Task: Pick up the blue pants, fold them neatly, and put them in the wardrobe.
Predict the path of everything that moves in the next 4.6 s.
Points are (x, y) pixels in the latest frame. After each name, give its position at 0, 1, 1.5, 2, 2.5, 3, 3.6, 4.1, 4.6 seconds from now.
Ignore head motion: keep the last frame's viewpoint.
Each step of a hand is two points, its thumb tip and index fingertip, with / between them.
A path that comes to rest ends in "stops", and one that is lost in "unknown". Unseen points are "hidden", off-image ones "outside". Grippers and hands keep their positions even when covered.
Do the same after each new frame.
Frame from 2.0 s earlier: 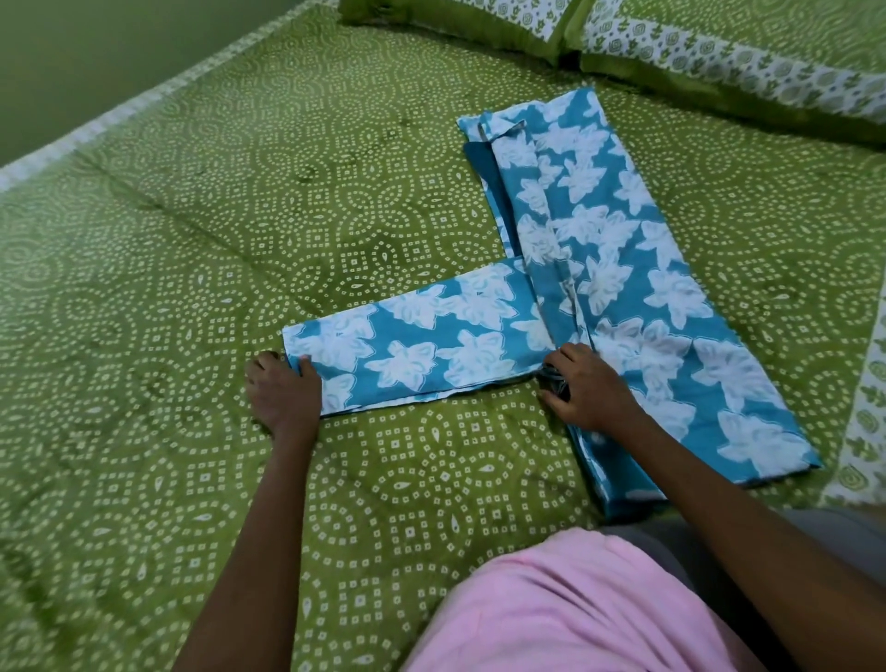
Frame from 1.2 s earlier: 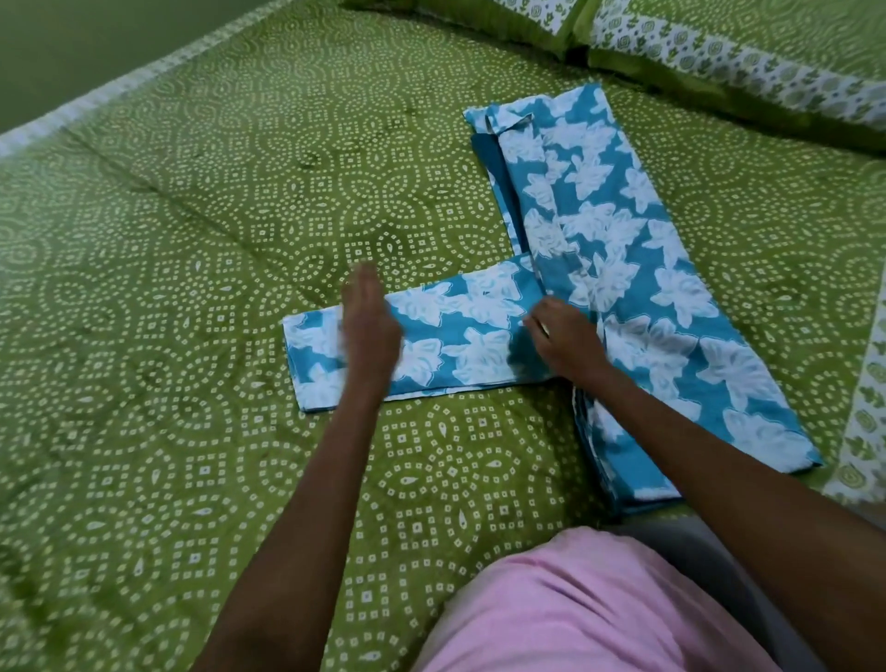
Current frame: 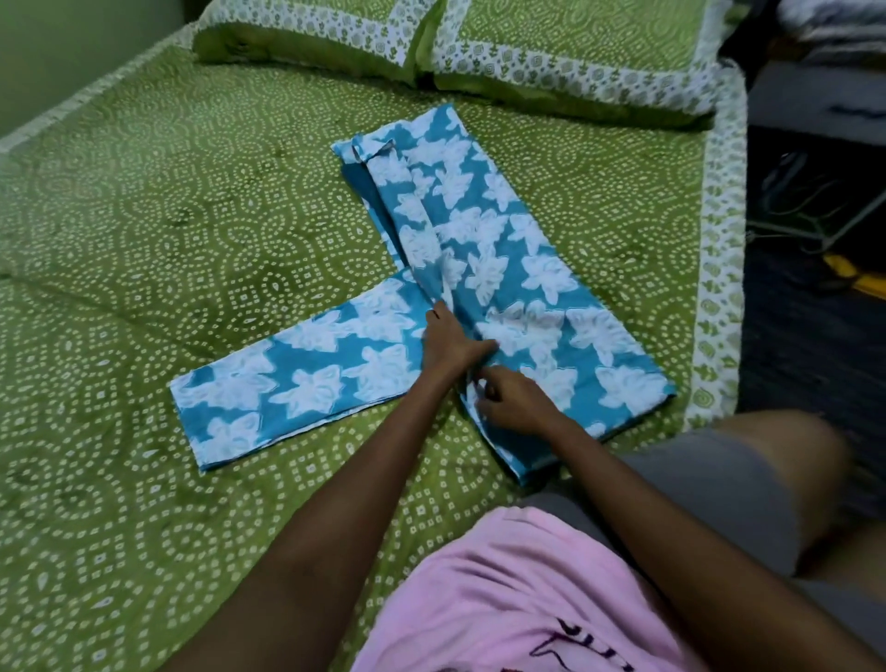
blue pants with white flowers: (478, 288) (483, 265) (479, 281) (482, 288) (483, 276) (483, 273) (476, 261) (472, 268) (472, 268)
left hand: (496, 341)/(444, 304) (404, 232)/(403, 229) (429, 265)/(396, 247) (453, 320)/(419, 307) (420, 287)/(397, 254) (400, 203)/(376, 194) (386, 157)/(374, 157) (328, 159)/(311, 143) (367, 154)/(377, 163)
right hand: (480, 401)/(477, 387) (432, 271)/(441, 265) (467, 403)/(474, 357) (522, 460)/(516, 437) (478, 340)/(479, 326) (453, 257)/(465, 263) (453, 238)/(473, 259) (451, 251)/(471, 260) (417, 250)/(427, 244)

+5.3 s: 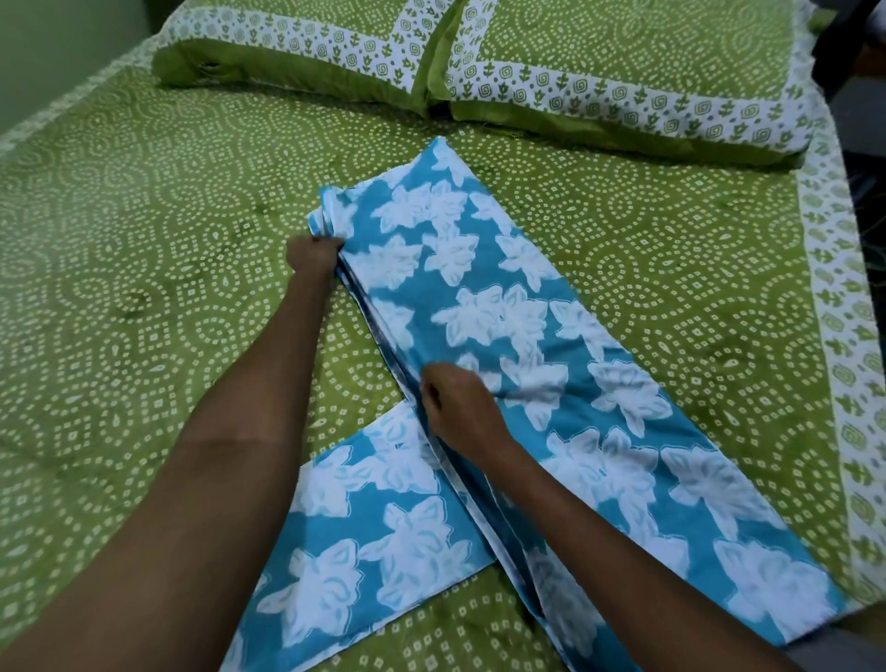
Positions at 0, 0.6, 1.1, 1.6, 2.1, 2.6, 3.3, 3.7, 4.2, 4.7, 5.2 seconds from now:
blue pants with white flowers: (515, 381) (518, 386) (529, 384) (524, 377) (526, 382) (547, 409) (556, 450) (541, 446) (541, 409) (553, 400) (545, 392)
left hand: (345, 239)/(332, 248) (354, 225)/(350, 228) (402, 182)/(400, 178) (377, 225)/(369, 219) (498, 317)/(485, 281) (620, 554)/(582, 462) (410, 658)/(394, 555) outside/(266, 610) (420, 371)/(437, 372) (474, 399)/(433, 405) (614, 464)/(587, 401)
right hand: (429, 388)/(428, 391) (437, 416)/(437, 403) (457, 392)/(452, 372) (485, 393)/(477, 382) (594, 415)/(638, 379) (640, 515)/(666, 435) (439, 623)/(429, 535) (299, 635)/(287, 578) (610, 409)/(582, 393) (656, 401)/(644, 394) (674, 392)/(679, 380)

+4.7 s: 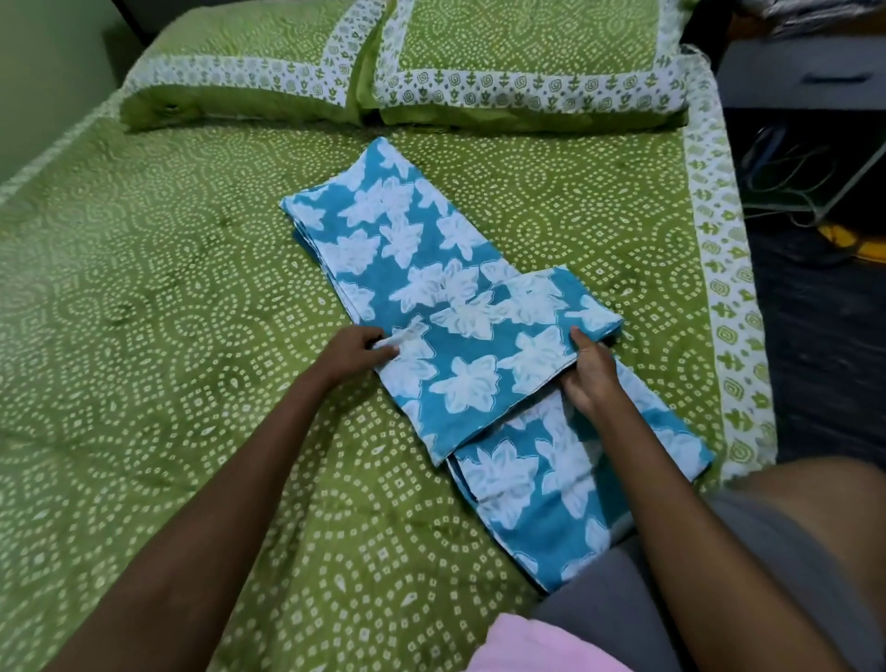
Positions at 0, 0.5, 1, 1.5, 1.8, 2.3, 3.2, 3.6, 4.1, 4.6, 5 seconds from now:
blue pants with white flowers: (478, 339) (474, 337) (471, 342) (474, 341) (472, 341) (470, 331) (479, 338) (452, 291) (436, 286) (442, 337) (443, 337)
left hand: (408, 344)/(380, 359) (527, 381)/(509, 339) (475, 291)/(483, 308) (521, 281)/(513, 279) (528, 281)/(524, 275) (535, 328)/(537, 297) (525, 553)/(534, 486) (461, 427)/(457, 405) (469, 422)/(454, 421) (408, 469)/(409, 485) (389, 426)/(381, 433)
right hand: (563, 329)/(556, 327) (581, 321)/(588, 313) (544, 373)/(524, 339) (574, 373)/(558, 342) (572, 375)/(554, 353) (522, 367)/(558, 330) (682, 433)/(635, 411) (606, 312)/(594, 305) (562, 330)/(572, 341) (565, 415)/(589, 447) (558, 372)/(569, 377)

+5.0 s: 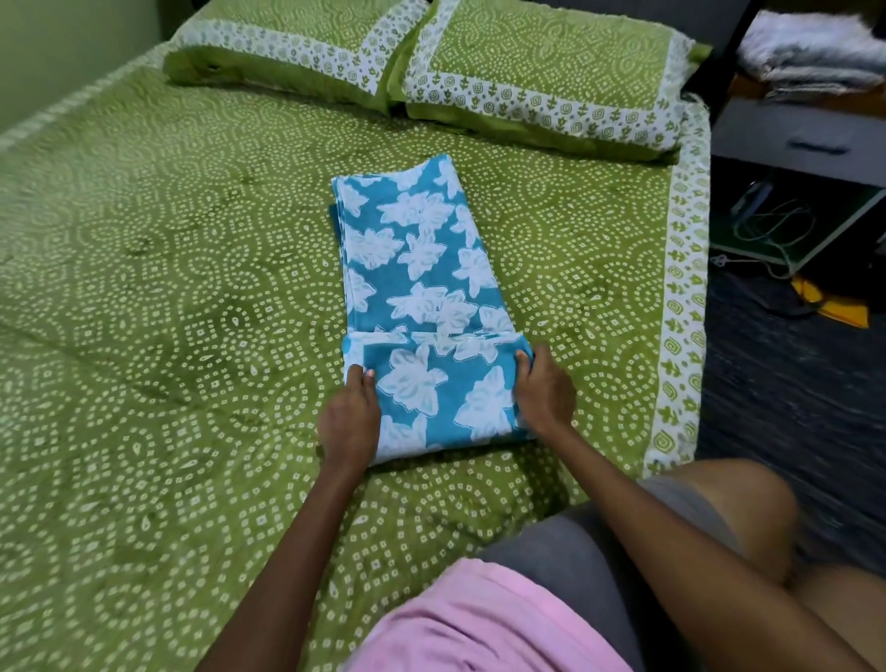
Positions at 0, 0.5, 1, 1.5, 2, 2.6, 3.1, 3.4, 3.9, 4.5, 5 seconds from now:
blue pants with white flowers: (426, 305) (430, 304) (429, 309) (430, 304) (428, 295) (415, 261) (415, 292) stops
left hand: (367, 372)/(359, 380) (447, 390)/(452, 357) (439, 401)/(412, 359) (373, 448)/(388, 380) (385, 375)/(390, 356) (361, 312)/(360, 334) (349, 345)/(343, 369) (352, 350)/(340, 379) (410, 321)/(410, 301) (413, 326)/(408, 303) (370, 411)/(381, 340)
right hand: (521, 351)/(531, 358) (466, 390)/(469, 359) (476, 393)/(493, 351) (523, 441)/(505, 378) (506, 371)/(501, 356) (501, 298)/(498, 308) (495, 332)/(497, 347) (501, 343)/(511, 359) (426, 335)/(436, 309) (441, 320)/(458, 293) (478, 401)/(485, 351)

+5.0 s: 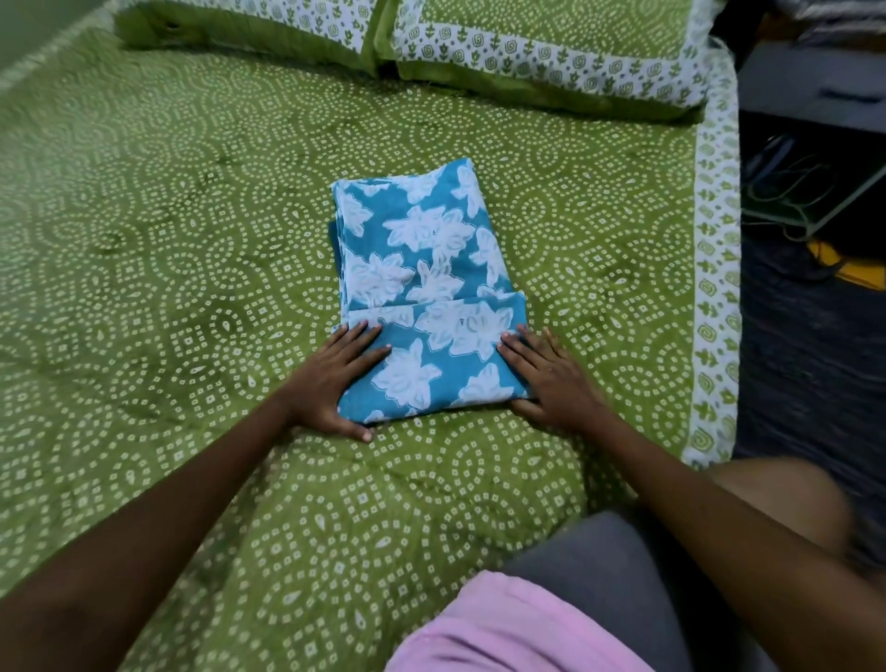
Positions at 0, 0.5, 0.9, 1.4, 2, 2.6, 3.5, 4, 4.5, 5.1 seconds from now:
blue pants with white flowers: (426, 288) (430, 324) (432, 323) (428, 260) (433, 348) (427, 334) (428, 330) (429, 333) (432, 332) (484, 335)
left hand: (384, 423)/(389, 340) (357, 432)/(365, 390) (351, 387)/(377, 341) (352, 284)/(355, 300) (361, 357)/(360, 382) (349, 305)/(338, 309) (431, 308)/(420, 280) (418, 326)/(391, 291) (366, 337)/(324, 323) (409, 299)/(410, 299)
right hand: (499, 403)/(503, 346) (523, 444)/(502, 394) (522, 395)/(499, 345) (503, 275)/(505, 300) (511, 334)/(523, 359) (502, 285)/(511, 291) (439, 314)/(439, 284) (488, 308)/(512, 278) (514, 307)/(532, 307) (542, 313)/(539, 316)

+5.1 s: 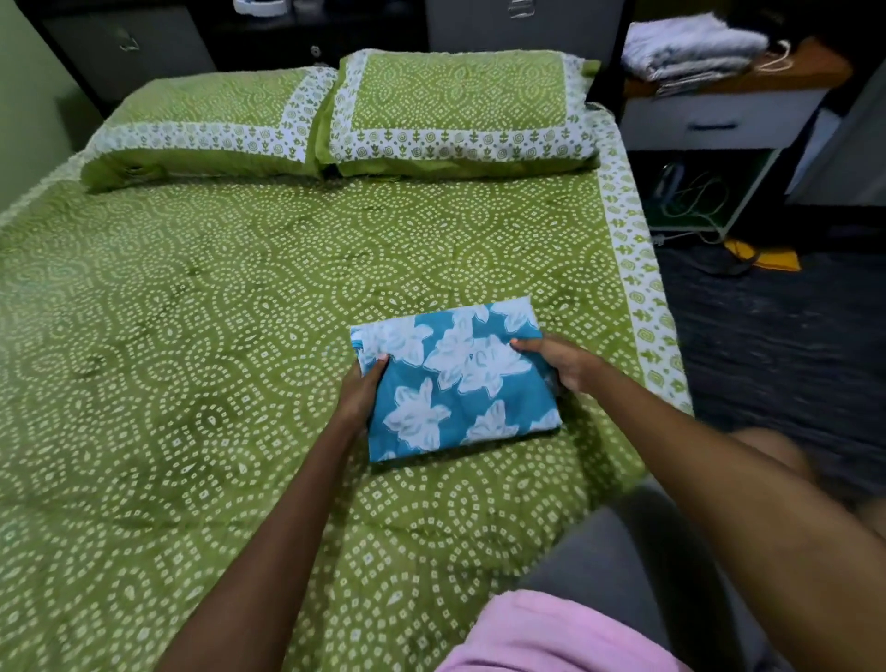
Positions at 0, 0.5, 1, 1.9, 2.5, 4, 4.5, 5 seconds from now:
blue pants with white flowers: (457, 377) (740, 304) outside outside outside outside outside outside
left hand: (384, 358)/(384, 359) (670, 262)/(665, 262) (865, 154)/(843, 161) outside outside outside outside outside
right hand: (503, 347)/(502, 350) (829, 292)/(820, 286) outside outside outside outside outside outside

